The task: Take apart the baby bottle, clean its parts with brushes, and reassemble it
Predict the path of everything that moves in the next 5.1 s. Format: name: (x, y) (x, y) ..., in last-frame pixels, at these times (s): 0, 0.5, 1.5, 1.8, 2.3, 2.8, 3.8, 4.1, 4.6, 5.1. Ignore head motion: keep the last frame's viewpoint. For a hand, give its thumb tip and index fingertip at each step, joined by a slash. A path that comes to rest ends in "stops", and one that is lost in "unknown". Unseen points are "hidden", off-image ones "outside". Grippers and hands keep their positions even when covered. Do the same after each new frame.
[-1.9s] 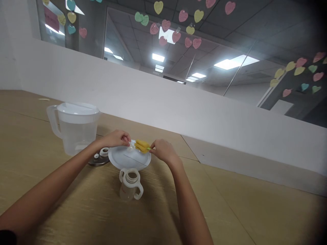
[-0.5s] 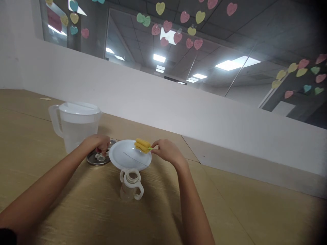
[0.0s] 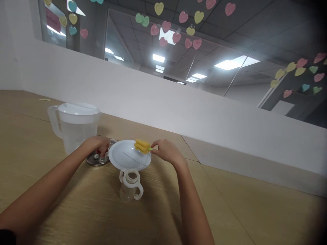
clear baby bottle with white handles: (130, 186) (130, 186) (126, 134) (133, 141) (130, 139) (123, 138) (141, 175) (138, 182) (137, 185) (134, 186)
yellow sponge brush with green handle: (146, 147) (148, 146) (140, 141) (143, 145) (140, 142) (150, 143) (159, 165) stops
left hand: (102, 158)/(104, 154) (123, 191)/(145, 171) (129, 136)/(134, 128) (132, 145)/(142, 139) (130, 140)/(138, 134) (121, 137)/(133, 132) (145, 177)/(156, 148) (143, 187)/(156, 157) (140, 192)/(150, 168) (111, 144)/(107, 146)
right hand: (152, 151)/(152, 148) (153, 151)/(152, 146) (150, 147)/(142, 144) (143, 147)/(143, 149) (148, 145)/(146, 148) (163, 146)/(160, 150) (157, 166)/(156, 162) (156, 167)/(156, 166) (155, 164)/(156, 163) (137, 162)/(138, 160)

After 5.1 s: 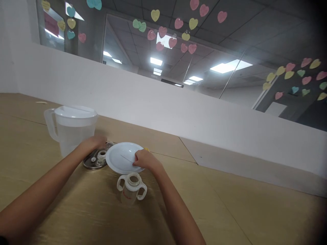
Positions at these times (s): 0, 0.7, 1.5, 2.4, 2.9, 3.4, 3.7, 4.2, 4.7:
thin wire straw brush: (128, 159) (138, 143) (166, 138) (139, 140) (141, 136) (143, 140) (144, 138) (148, 136) (157, 135)
clear straw with round disc and white weight: (95, 157) (109, 151) (131, 140) (134, 140) (134, 139) (136, 143) (138, 141) (140, 141) (134, 145)
right hand: (135, 165)/(136, 162) (142, 142)/(136, 142) (180, 130)/(164, 143) (144, 136)/(139, 148) (145, 132)/(139, 137) (148, 132)/(148, 143) (142, 133)/(142, 143) (156, 128)/(150, 137) (176, 124)/(166, 134)

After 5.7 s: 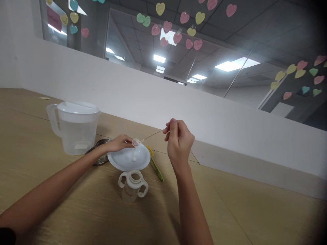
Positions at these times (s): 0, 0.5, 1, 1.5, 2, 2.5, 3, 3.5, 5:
thin wire straw brush: (157, 133) (154, 133) (156, 132) (145, 134) (149, 133) (153, 133) (149, 133) (147, 135) hidden
clear straw with round disc and white weight: (135, 143) (138, 140) (139, 141) (138, 138) (139, 137) (143, 138) (140, 137) stops
left hand: (136, 146)/(136, 150) (139, 142)/(133, 147) (139, 142)/(134, 147) (139, 141)/(138, 145) (140, 139)/(140, 143) (141, 141)/(140, 144) (138, 140)/(139, 140) (137, 141)/(138, 141) (138, 144)/(140, 145)
right hand: (174, 119)/(166, 128) (170, 122)/(163, 130) (173, 122)/(165, 130) (152, 127)/(148, 137) (144, 130)/(142, 140) (162, 123)/(156, 132) (162, 125)/(156, 136) (164, 128)/(156, 138) unknown

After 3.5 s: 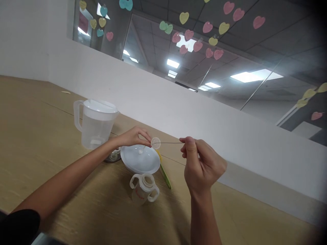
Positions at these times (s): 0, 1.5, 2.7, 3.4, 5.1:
thin wire straw brush: (170, 143) hidden (145, 160) stops
clear straw with round disc and white weight: (154, 143) (153, 143) (167, 155) (150, 180) (150, 180)
left hand: (151, 146)/(152, 145) (151, 149)/(152, 149) (139, 149)/(141, 148) (111, 155)/(115, 152) unknown

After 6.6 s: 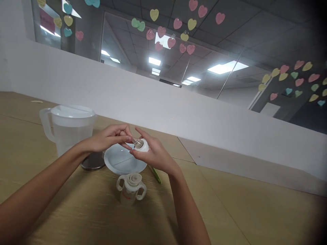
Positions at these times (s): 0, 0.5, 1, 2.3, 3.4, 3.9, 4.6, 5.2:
white bottle collar ring: (142, 146) (143, 147) (140, 162) (133, 181) (133, 181) (136, 178) (135, 180) (135, 180)
clear silicone nipple: (137, 142) (139, 145) (139, 158) (135, 173) hidden (137, 174) stops
clear dome bottle cap: hidden hidden (107, 146) (107, 146) (107, 146) (112, 140) (127, 138) (135, 168)
left hand: (135, 139)/(129, 140) (137, 144)/(135, 142) (129, 188)/(131, 163) (133, 190)/(131, 165) (133, 186)/(132, 161) (113, 138)/(118, 138) (121, 139)/(129, 128) (134, 171)/(145, 152)
right hand: (131, 152)/(135, 127) (136, 149)/(137, 139) (136, 165)/(135, 160) (136, 171)/(131, 165) (125, 178)/(131, 168) (126, 168)/(136, 160) (136, 160)/(141, 141) (137, 179)/(136, 157)

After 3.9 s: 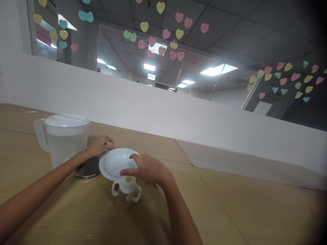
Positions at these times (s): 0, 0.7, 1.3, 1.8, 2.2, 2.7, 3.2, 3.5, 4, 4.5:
clear dome bottle cap: (108, 146) (120, 143) (128, 172) (129, 174) (129, 173) (129, 174) (131, 173) (131, 172) (135, 164) (135, 165)
left hand: (108, 144)/(113, 144) (115, 144)/(123, 134) (127, 176)/(139, 156) (127, 180)/(137, 161) (126, 181)/(133, 161) (122, 200)/(138, 179) (124, 202)/(141, 183) (124, 203)/(140, 184) (123, 201)/(136, 182) (124, 201)/(136, 183)
right hand: (119, 173)/(130, 165) (129, 164)/(134, 146) (132, 184)/(130, 162) (131, 187)/(133, 176) (132, 186)/(134, 178) (129, 188)/(130, 172) (128, 184)/(129, 175) (128, 184)/(129, 173) (137, 163)/(137, 154) (135, 164)/(134, 158)

